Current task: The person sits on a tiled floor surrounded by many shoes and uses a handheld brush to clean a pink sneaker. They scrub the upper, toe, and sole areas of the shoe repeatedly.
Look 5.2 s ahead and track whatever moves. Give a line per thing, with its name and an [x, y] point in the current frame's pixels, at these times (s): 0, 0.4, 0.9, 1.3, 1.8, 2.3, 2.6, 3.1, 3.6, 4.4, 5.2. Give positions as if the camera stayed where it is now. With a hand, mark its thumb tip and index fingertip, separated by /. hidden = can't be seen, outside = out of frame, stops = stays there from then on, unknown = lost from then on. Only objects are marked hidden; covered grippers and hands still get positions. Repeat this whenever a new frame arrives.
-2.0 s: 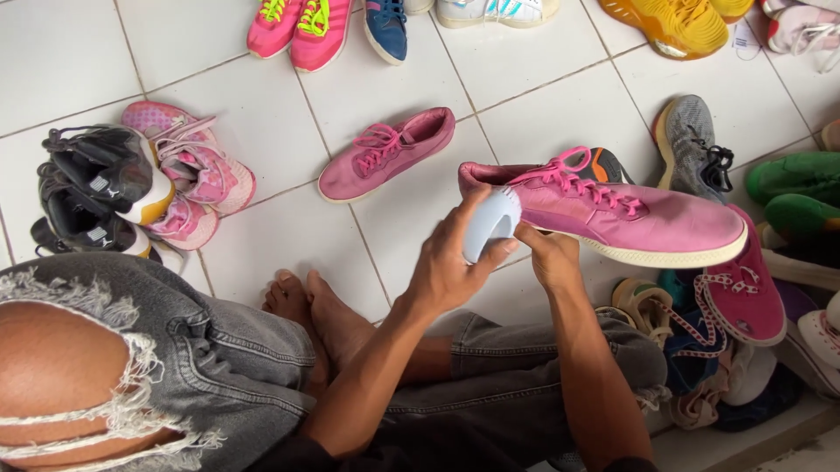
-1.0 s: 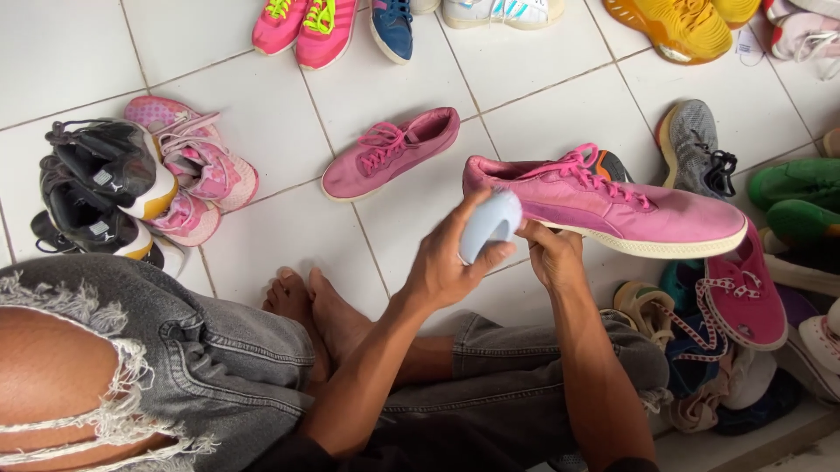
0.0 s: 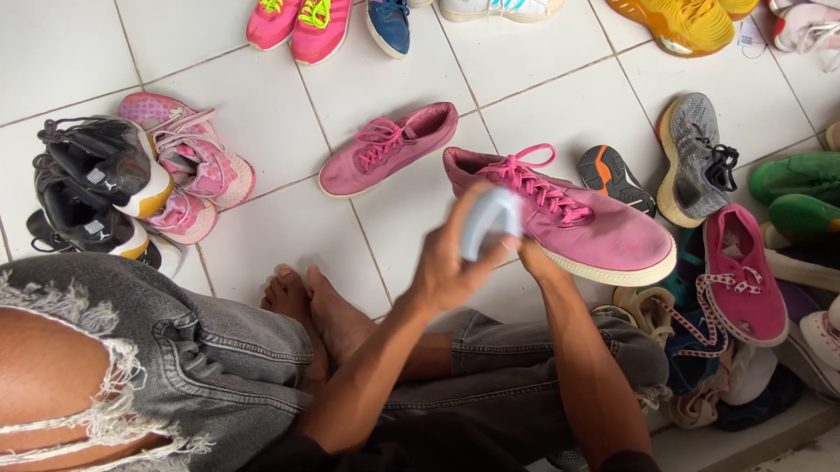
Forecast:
pink lace-up sneaker: [558, 216] [546, 210] [538, 194] [559, 196] [548, 199] [541, 188] [543, 190] [533, 196] [524, 193] [527, 194] [518, 204]
light blue scrub brush: [491, 223] [512, 238] [532, 241] [480, 204] [479, 210] [461, 196] [471, 201] [466, 199] [497, 222] [517, 242] [542, 280]
left hand: [515, 244]/[489, 183] [530, 268]/[518, 199] [551, 275]/[528, 202] [502, 228]/[463, 167] [504, 231]/[466, 176] [482, 214]/[441, 161] [494, 224]/[459, 168] [485, 221]/[453, 166] [511, 250]/[494, 189] [534, 270]/[524, 204] [560, 313]/[567, 237]
right hand: [487, 220]/[511, 173] [496, 294]/[517, 251] [499, 229]/[526, 168] [501, 223]/[530, 154] [499, 227]/[513, 164] [514, 232]/[518, 177] [515, 231]/[519, 192] [524, 222]/[520, 181] [589, 279]/[577, 239] [554, 216]/[532, 180] [555, 190]/[525, 160]

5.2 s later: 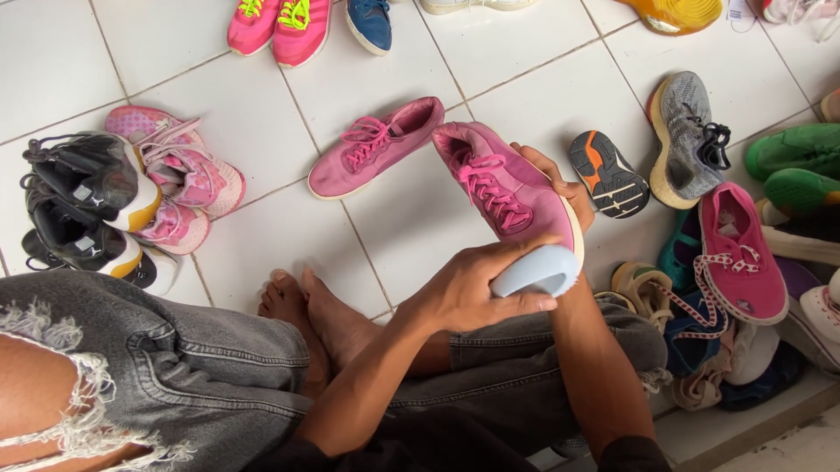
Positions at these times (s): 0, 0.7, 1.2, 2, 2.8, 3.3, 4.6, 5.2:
pink lace-up sneaker: [512, 197] [494, 203] [491, 201] [477, 204] [504, 187] [525, 175] [527, 161] [498, 180]
light blue scrub brush: [535, 273] [504, 255] [502, 250] [518, 277] [487, 228] [477, 240] [449, 226] [433, 214]
left hand: [554, 304]/[559, 228] [521, 280]/[518, 222] [521, 276]/[522, 210] [532, 312]/[541, 247] [506, 252]/[495, 189] [482, 240]/[481, 235] [466, 222]/[444, 211] [445, 204]/[428, 193]
right hand: [549, 180]/[517, 152] [529, 198]/[505, 159] [523, 196]/[493, 159] [497, 221]/[503, 208] [538, 194]/[522, 152] [557, 209]/[545, 157] [501, 214]/[545, 151] [477, 224]/[492, 172]

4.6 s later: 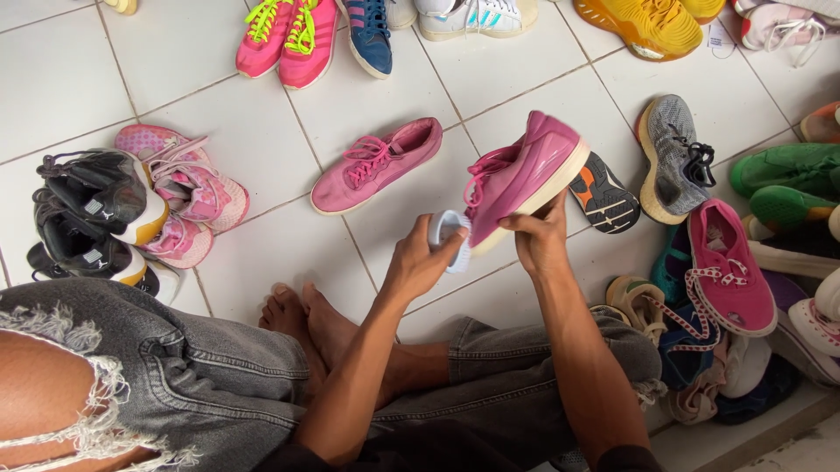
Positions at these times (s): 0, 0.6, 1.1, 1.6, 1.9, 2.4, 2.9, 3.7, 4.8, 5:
pink lace-up sneaker: [525, 177] [497, 195] [494, 198] [498, 191] [494, 195] [494, 197] [494, 200] [494, 193] stops
light blue scrub brush: [450, 239] [434, 227] [442, 235] [449, 228] [446, 227] [460, 221] [457, 212] [465, 217] [452, 206] [466, 216]
left hand: [467, 234]/[444, 224] [446, 217]/[429, 207] [455, 223]/[437, 212] [464, 221]/[445, 204] [456, 219]/[439, 201] [480, 225]/[449, 179] [477, 224]/[445, 175] [489, 230]/[453, 175] [471, 221]/[435, 173] [491, 234]/[458, 180]
right hand: [500, 228]/[542, 167] [476, 238]/[490, 187] [475, 236]/[480, 198] [469, 237]/[478, 192] [463, 238]/[471, 195] [461, 239]/[472, 190] [459, 241]/[475, 190] [458, 236]/[485, 183] [459, 231]/[502, 177] [459, 232]/[504, 178]

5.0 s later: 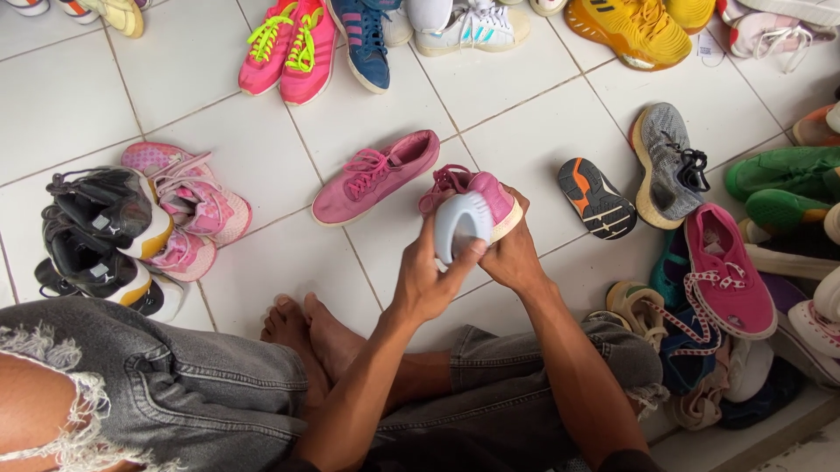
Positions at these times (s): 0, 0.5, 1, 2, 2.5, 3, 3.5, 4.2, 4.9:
pink lace-up sneaker: [488, 201] [487, 196] [485, 210] [496, 207] [491, 209] [504, 237] [502, 252] [491, 251] [504, 252]
light blue scrub brush: [462, 227] [472, 232] [439, 212] [453, 221] [441, 221] [458, 244] [459, 246] [444, 236] [466, 235]
left hand: [487, 244]/[454, 192] [498, 249]/[466, 189] [459, 225]/[417, 180] [472, 236]/[443, 193] [462, 234]/[429, 199] [475, 251]/[471, 236] [479, 252]/[469, 226] [460, 227]/[450, 235] [484, 258]/[467, 198]
right hand: [457, 243]/[499, 189] [467, 244]/[510, 193] [458, 240]/[502, 192] [473, 235]/[509, 186] [474, 239]/[506, 184] [507, 278]/[488, 198] [508, 283]/[486, 215] [504, 278]/[484, 210] [521, 277]/[492, 215]

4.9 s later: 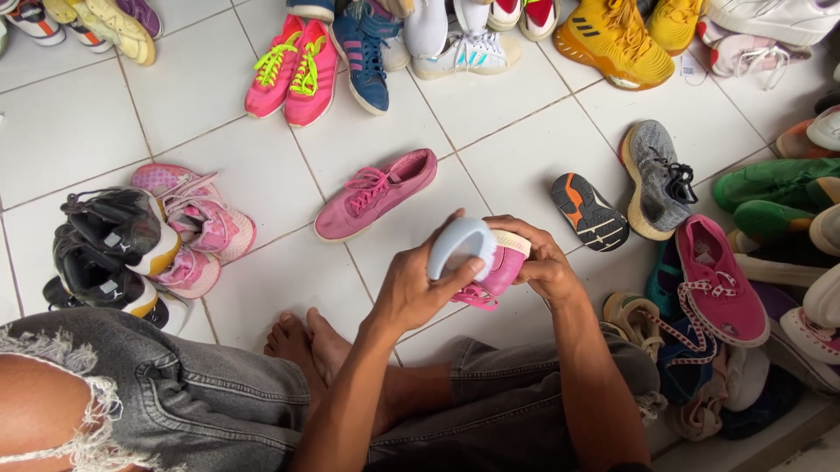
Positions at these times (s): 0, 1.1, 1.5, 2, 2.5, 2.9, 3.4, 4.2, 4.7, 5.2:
pink lace-up sneaker: [500, 265] [505, 244] [512, 254] [512, 251] [505, 245] [506, 253] [507, 258] [517, 247] stops
light blue scrub brush: [462, 249] [461, 241] [467, 248] [459, 247] [439, 246] [441, 250] [447, 258] [468, 259] [476, 255] [468, 254]
left hand: [479, 270]/[462, 213] [476, 242]/[457, 216] [484, 250]/[467, 231] [475, 247]/[462, 243] [454, 243]/[433, 232] [456, 247]/[434, 236] [460, 251]/[449, 248] [488, 262]/[472, 241] [490, 262]/[470, 234] [486, 261]/[457, 235]
right hand: [517, 289]/[487, 230] [535, 251]/[501, 200] [521, 231]/[505, 212] [534, 224]/[518, 209] [540, 219]/[523, 207] [540, 227]/[521, 208] [537, 232]/[518, 209] [536, 223]/[521, 205] [542, 217]/[528, 207] [542, 216]/[528, 206]

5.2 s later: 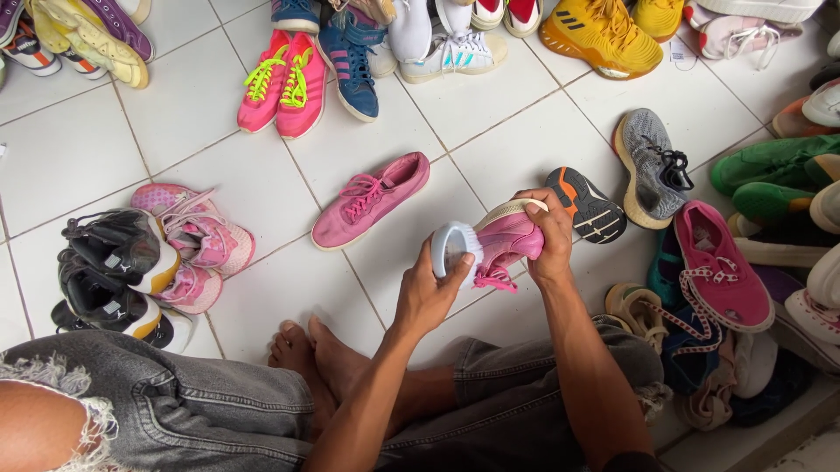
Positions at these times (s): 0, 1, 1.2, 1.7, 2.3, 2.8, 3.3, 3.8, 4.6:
pink lace-up sneaker: [507, 239] [511, 241] [510, 242] [509, 247] [507, 243] [463, 250] [458, 251] [461, 231] [431, 236]
light blue scrub brush: [455, 253] [481, 251] [481, 254] [480, 252] [478, 253] [489, 261] [466, 251] [436, 237] [449, 240]
left hand: [472, 259]/[445, 234] [501, 272]/[467, 225] [500, 271]/[469, 224] [500, 266]/[470, 222] [498, 269]/[466, 236] [511, 274]/[477, 234] [479, 259]/[446, 224] [451, 248]/[427, 236] [464, 253]/[442, 231]
right hand: [528, 211]/[514, 201] [528, 213]/[511, 207] [516, 218]/[505, 217] [516, 219]/[502, 224] [509, 222]/[506, 219] [496, 224]/[503, 220] [495, 210]/[494, 218] [486, 248]/[486, 202] [475, 261]/[473, 211]

